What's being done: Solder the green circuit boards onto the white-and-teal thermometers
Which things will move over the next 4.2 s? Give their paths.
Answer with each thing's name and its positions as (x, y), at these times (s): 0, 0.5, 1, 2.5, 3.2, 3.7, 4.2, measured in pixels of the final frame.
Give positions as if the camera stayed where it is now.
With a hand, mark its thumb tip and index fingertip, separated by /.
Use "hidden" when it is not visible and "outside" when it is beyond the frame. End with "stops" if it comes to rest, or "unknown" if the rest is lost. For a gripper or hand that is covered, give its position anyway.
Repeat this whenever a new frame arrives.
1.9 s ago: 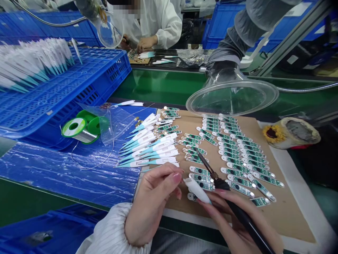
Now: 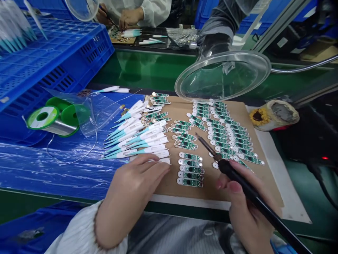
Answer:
black soldering iron: (244, 185) (254, 185) (250, 184) stops
left hand: (163, 173)/(171, 169) (177, 160)/(182, 163) stops
right hand: (225, 181)/(228, 165) (237, 173)/(230, 172) (232, 171)/(225, 171) (230, 172)/(224, 170) (236, 172)/(231, 171) (230, 171)/(225, 172) (233, 172)/(227, 173)

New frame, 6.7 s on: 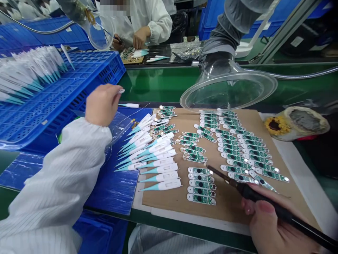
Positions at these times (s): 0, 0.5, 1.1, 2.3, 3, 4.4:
black soldering iron: (250, 209) (239, 214) (239, 211) (247, 214) (278, 215) (269, 221)
white-and-teal thermometer: (119, 91) (199, 191) (201, 191) (125, 207) hidden hidden
left hand: (127, 97)/(128, 94) (199, 187)/(199, 177) (179, 168)/(183, 167) (135, 240)/(149, 227) (188, 183)/(191, 186) (189, 180)/(191, 183)

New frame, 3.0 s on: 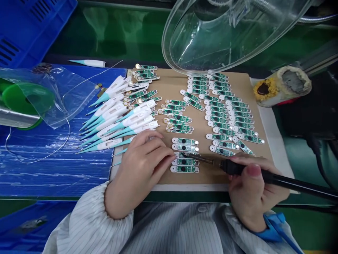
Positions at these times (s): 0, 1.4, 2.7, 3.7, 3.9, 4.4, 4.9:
black soldering iron: (262, 175) (254, 182) (254, 180) (256, 180) (254, 179) stops
right hand: (248, 161)/(235, 163) (233, 167)/(228, 165) (238, 164)/(229, 164) stops

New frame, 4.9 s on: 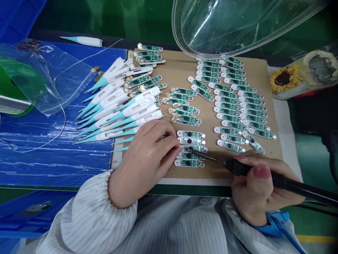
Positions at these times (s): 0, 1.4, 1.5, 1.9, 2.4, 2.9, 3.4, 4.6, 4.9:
black soldering iron: (269, 179) (279, 170) (284, 168) outside outside (286, 173) (283, 175) (275, 172) (274, 173)
left hand: (179, 146)/(178, 149) (176, 151)/(185, 149) (176, 151)/(184, 148) (175, 151)/(187, 153) (179, 150)/(184, 152) (178, 150)/(182, 152) (180, 149)/(182, 150) stops
right hand: (251, 160)/(243, 160) (280, 160)/(262, 160) (289, 158)/(267, 159) outside/(312, 157) outside (298, 168)/(254, 158) (273, 163)/(243, 157) (258, 157)/(239, 155) (257, 158)/(237, 156)

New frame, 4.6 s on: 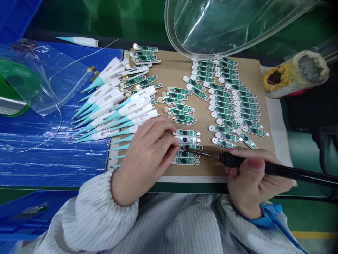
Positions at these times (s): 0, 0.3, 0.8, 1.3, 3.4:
black soldering iron: (264, 167) (263, 167) (263, 167) (264, 167) (244, 161)
thin solder wire: (59, 129) (59, 129) (59, 129) (59, 129) (103, 43)
left hand: (177, 144)/(177, 147) (177, 143)/(178, 146) (177, 145)/(178, 148) (177, 144)/(178, 148) (107, 34)/(102, 28)
right hand: (248, 153)/(231, 152) (248, 154)/(230, 152) (246, 152)/(229, 152) (248, 153)/(231, 153) (232, 169)/(235, 150)

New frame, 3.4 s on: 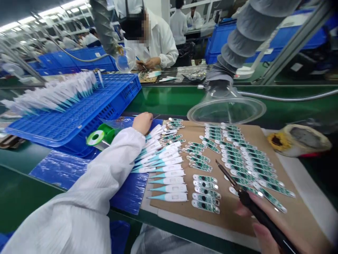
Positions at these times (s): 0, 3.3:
thin solder wire: (155, 118) (132, 181)
left hand: (158, 116)/(156, 113) (182, 187)/(186, 189)

